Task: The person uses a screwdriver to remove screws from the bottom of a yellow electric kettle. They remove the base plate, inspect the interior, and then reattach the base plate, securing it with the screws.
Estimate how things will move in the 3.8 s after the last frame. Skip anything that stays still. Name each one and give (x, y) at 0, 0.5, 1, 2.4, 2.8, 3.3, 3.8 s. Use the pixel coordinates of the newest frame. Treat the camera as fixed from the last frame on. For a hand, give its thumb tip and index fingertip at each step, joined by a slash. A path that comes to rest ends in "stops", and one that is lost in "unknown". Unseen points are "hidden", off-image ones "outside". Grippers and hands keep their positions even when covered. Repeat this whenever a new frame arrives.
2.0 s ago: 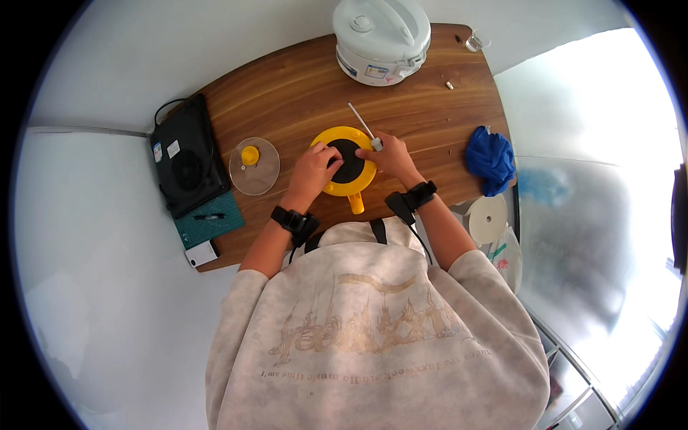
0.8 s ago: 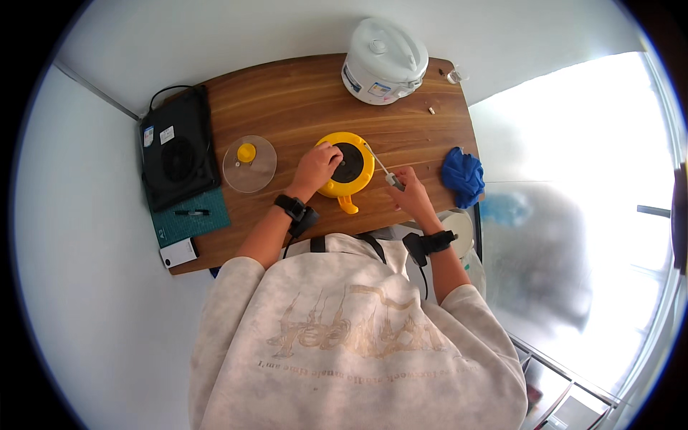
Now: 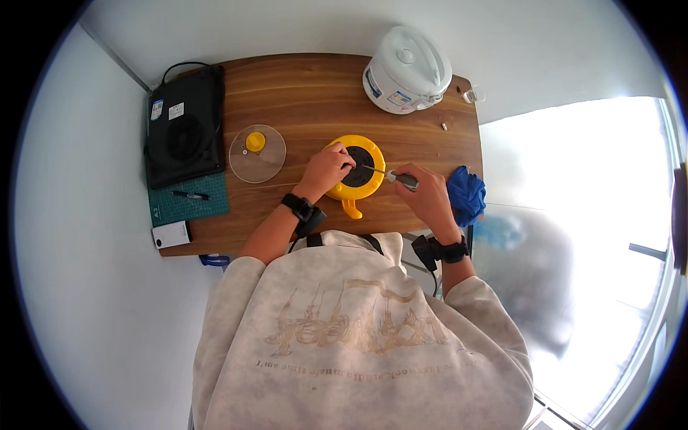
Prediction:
gray-handled screwdriver: (389, 175) (385, 175) (372, 166) (367, 166) (364, 166) (370, 162) (372, 160)
right hand: (398, 183)/(401, 173) (391, 179)/(393, 170) (374, 170)/(378, 154) (367, 172)/(371, 155) (375, 179)/(367, 166) (373, 165)/(377, 151) (373, 167)/(386, 152)

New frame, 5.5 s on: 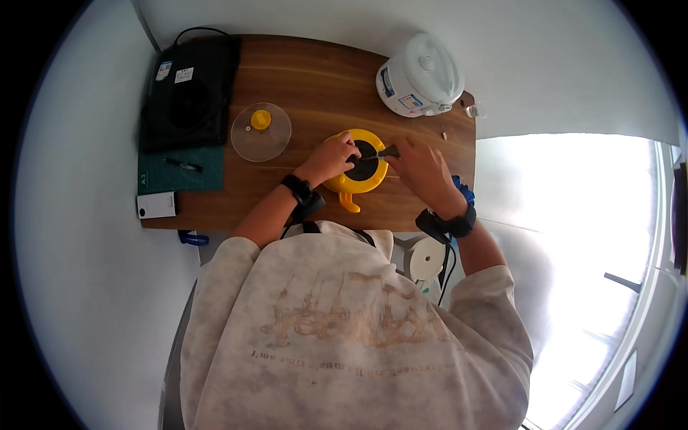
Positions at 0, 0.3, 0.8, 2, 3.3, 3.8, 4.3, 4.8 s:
right hand: (384, 162)/(396, 146) (379, 161)/(393, 148) (383, 159)/(394, 147) (389, 165)/(396, 149) (402, 177)/(391, 167) (395, 174)/(384, 165) (398, 174)/(386, 165) (401, 176)/(389, 161)

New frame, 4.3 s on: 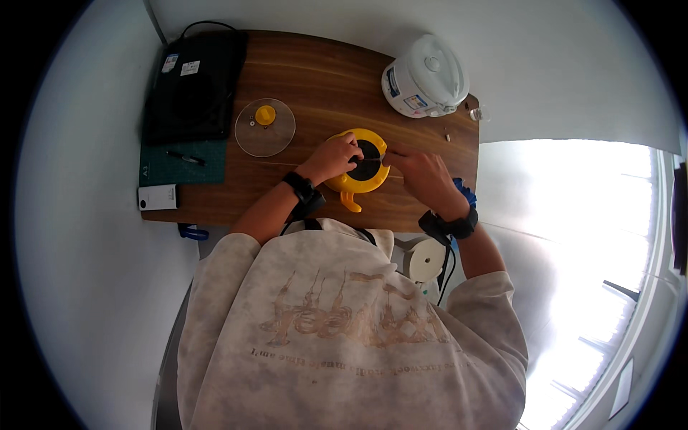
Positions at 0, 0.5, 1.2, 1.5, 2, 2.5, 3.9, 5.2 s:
right hand: (401, 173)/(389, 163) (404, 175)/(392, 160) (394, 167)/(392, 157) (384, 153)/(398, 153) (405, 169)/(402, 154) (412, 169)/(395, 158) (409, 182)/(402, 174) (392, 162)/(397, 153)

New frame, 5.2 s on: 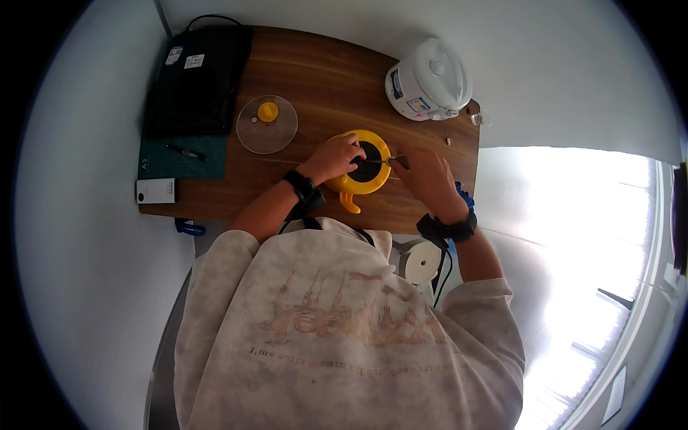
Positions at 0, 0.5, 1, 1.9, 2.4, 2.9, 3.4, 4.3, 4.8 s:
right hand: (394, 164)/(399, 154) (410, 174)/(397, 162) (410, 173)/(392, 163) (387, 168)/(383, 160) (394, 161)/(402, 152) (411, 172)/(398, 159) (409, 175)/(393, 160) (382, 157)/(395, 150) (405, 172)/(398, 161)

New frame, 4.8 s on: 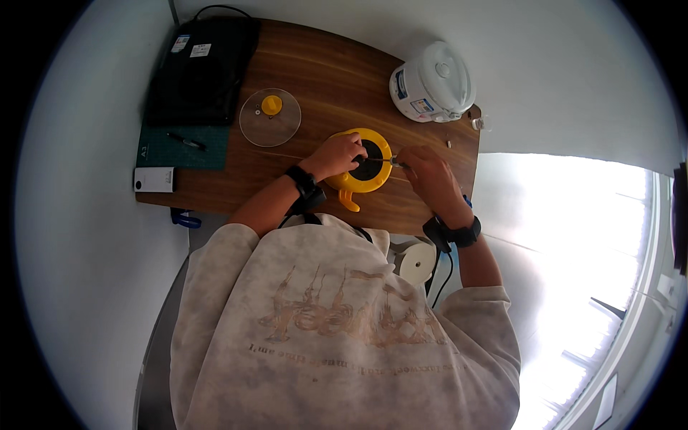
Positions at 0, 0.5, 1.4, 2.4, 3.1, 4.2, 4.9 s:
right hand: (407, 171)/(401, 160) (408, 172)/(393, 161) (404, 173)/(392, 159) (401, 174)/(389, 163) (411, 166)/(398, 156) (380, 157)/(389, 149) (391, 169)/(399, 153)

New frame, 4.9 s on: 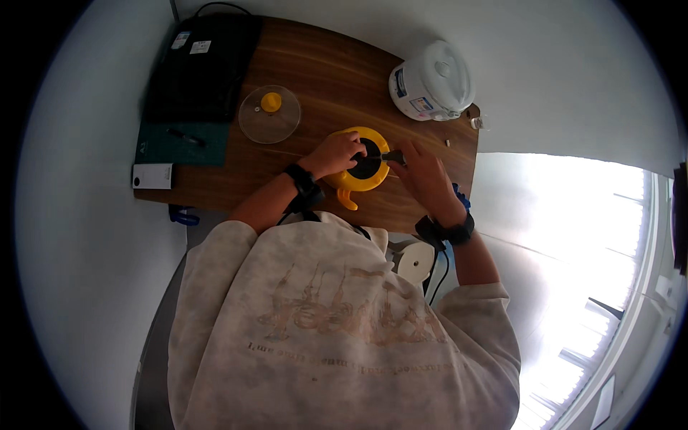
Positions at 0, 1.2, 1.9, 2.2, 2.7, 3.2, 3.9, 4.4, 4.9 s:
left hand: (355, 165)/(363, 156) (379, 161)/(392, 149) (381, 156)/(396, 154) (388, 165)/(398, 156) (381, 162)/(390, 154) (392, 166)/(402, 151) (389, 168)/(400, 154) (388, 173)/(396, 150) (367, 175)/(388, 152)
right hand: (391, 166)/(400, 151) (391, 168)/(398, 146) (391, 160)/(406, 161) (396, 144)/(416, 162) (392, 162)/(400, 157) (388, 148)/(412, 160) (391, 153)/(402, 149) (388, 153)/(407, 157) (404, 164)/(403, 156)

